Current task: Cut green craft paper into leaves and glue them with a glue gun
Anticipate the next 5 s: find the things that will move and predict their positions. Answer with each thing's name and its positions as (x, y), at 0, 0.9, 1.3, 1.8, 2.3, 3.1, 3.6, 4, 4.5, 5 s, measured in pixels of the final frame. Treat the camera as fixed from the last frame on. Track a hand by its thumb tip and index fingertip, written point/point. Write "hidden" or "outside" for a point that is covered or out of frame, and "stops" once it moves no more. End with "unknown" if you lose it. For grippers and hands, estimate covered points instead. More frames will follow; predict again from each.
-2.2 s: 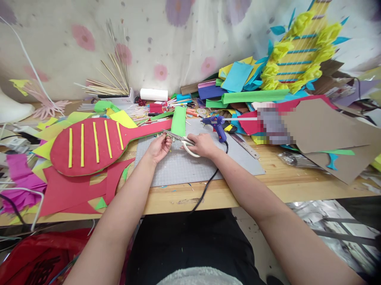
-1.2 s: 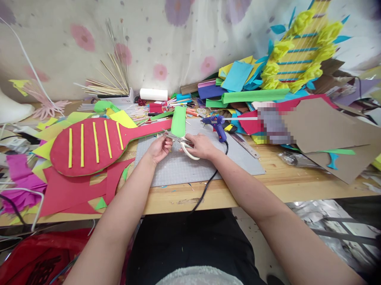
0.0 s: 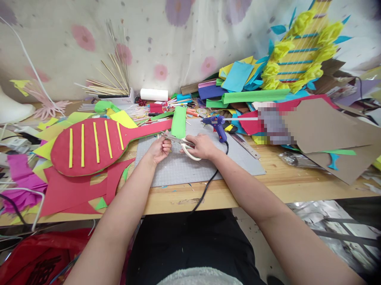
white-handled scissors: (183, 143) (181, 144) (187, 136) (191, 132) (191, 132) (184, 142) (186, 141) (186, 141) (187, 142) (189, 139)
left hand: (167, 132)/(166, 137) (167, 131)/(166, 140) (168, 129)/(166, 139) (172, 132)/(169, 135) (175, 135)/(171, 137) (173, 136)/(172, 137) (174, 137)/(176, 139) (173, 137)/(176, 138) (175, 138)/(176, 143) (174, 138)/(178, 140)
right hand: (181, 149)/(187, 145) (179, 150)/(185, 146) (184, 139)/(191, 138) (189, 135)/(195, 136) (188, 137)/(194, 136) (183, 145)/(188, 143) (184, 147)/(189, 143) (185, 145)/(191, 143) (185, 147)/(189, 142) (186, 143)/(193, 142)

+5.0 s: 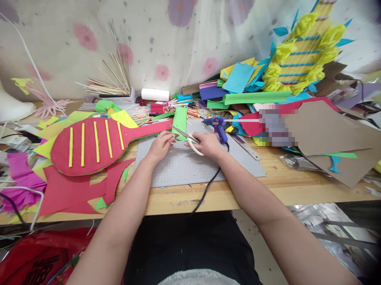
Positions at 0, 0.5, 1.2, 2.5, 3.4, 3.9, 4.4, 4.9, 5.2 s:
white-handled scissors: (189, 139) (188, 142) (184, 144) (186, 142) (190, 140) (185, 143) (188, 141) (196, 133) (195, 134)
thin wooden stick: (168, 139) (168, 138) (165, 139) (167, 139) (168, 139) (165, 139) (166, 139) (145, 125) (143, 129)
left hand: (174, 138)/(178, 141) (175, 138)/(175, 137) (173, 137)/(169, 139) (174, 137)/(174, 138) (174, 138)/(176, 139) (174, 138)/(171, 138) (174, 137)/(172, 138) (150, 124)/(148, 123) (150, 131)/(148, 130)
right hand: (187, 143)/(194, 143) (185, 146)/(192, 144) (182, 149)/(188, 146) (183, 147)/(190, 145) (187, 144)/(195, 144) (182, 149)/(188, 146) (185, 144)/(193, 144) (192, 136)/(199, 138) (192, 138)/(199, 139)

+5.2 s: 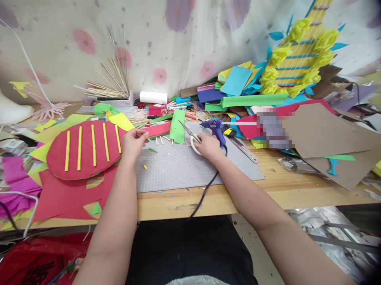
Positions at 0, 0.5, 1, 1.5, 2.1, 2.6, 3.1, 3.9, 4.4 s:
green paper strip: (177, 126) (177, 126) (177, 126) (177, 126) (175, 129) (176, 128) (178, 130) (182, 125) (178, 117)
short wooden stick piece: (161, 140) (161, 140) (161, 140) (161, 140) (164, 143) (165, 145) (173, 139) (167, 143) (166, 140)
left hand: (148, 134)/(146, 133) (152, 149)/(147, 153) (155, 140)/(153, 139) (150, 139)/(152, 138) (158, 129)/(156, 135) (170, 137)/(163, 144) (164, 139)/(163, 138) (168, 139)/(163, 134) (167, 136)/(160, 133)
right hand: (190, 140)/(197, 141) (195, 140)/(200, 138) (194, 141)/(201, 136) (186, 138)/(188, 139) (178, 135)/(180, 136) (166, 145)/(168, 145) (174, 143)/(174, 144) (170, 147)/(172, 147) (167, 142)/(174, 140)

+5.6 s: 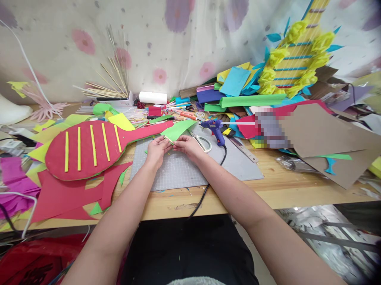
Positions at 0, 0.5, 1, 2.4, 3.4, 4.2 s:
blue glue gun: (214, 128) (214, 128) (213, 126) (198, 139) (199, 137) (197, 141)
green paper strip: (178, 130) (170, 130) (173, 129) stops
short wooden stick piece: (169, 142) (159, 142) (149, 135) (171, 146) stops
left hand: (170, 139)/(167, 137) (161, 141)/(156, 135) (154, 136)/(147, 126) (174, 140)/(174, 140) (175, 142)/(174, 144) (173, 140)/(173, 141)
right hand: (170, 142)/(178, 142) (195, 147)/(203, 149) (210, 133)/(214, 134) (193, 144)/(200, 151) (195, 142)/(201, 148) (194, 147)/(201, 154)

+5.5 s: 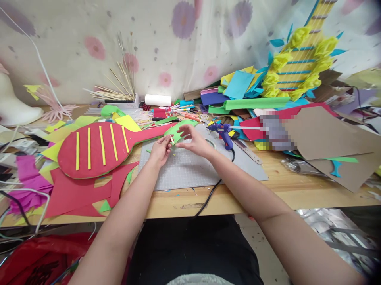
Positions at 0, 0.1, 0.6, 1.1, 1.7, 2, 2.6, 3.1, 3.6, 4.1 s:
short wooden stick piece: (172, 140) (172, 140) (171, 139) (174, 139) (184, 131) (185, 133) (181, 132) (182, 135) (176, 138) (169, 139)
left hand: (172, 134)/(173, 135) (172, 133)/(172, 135) (171, 133)/(173, 135) (172, 134)/(177, 137) (162, 129)/(162, 133) (156, 129)/(156, 136) (159, 132)/(158, 138) (170, 134)/(170, 137) (174, 142)/(174, 140) (169, 140)/(173, 140)
right hand: (175, 145)/(180, 130) (170, 147)/(174, 127) (172, 145)/(175, 129) (175, 144)/(175, 133) (184, 134)/(191, 126) (183, 137)/(190, 127) (180, 136)/(186, 126) (178, 141)/(184, 128) (176, 144)/(176, 131) (173, 145)/(165, 136)

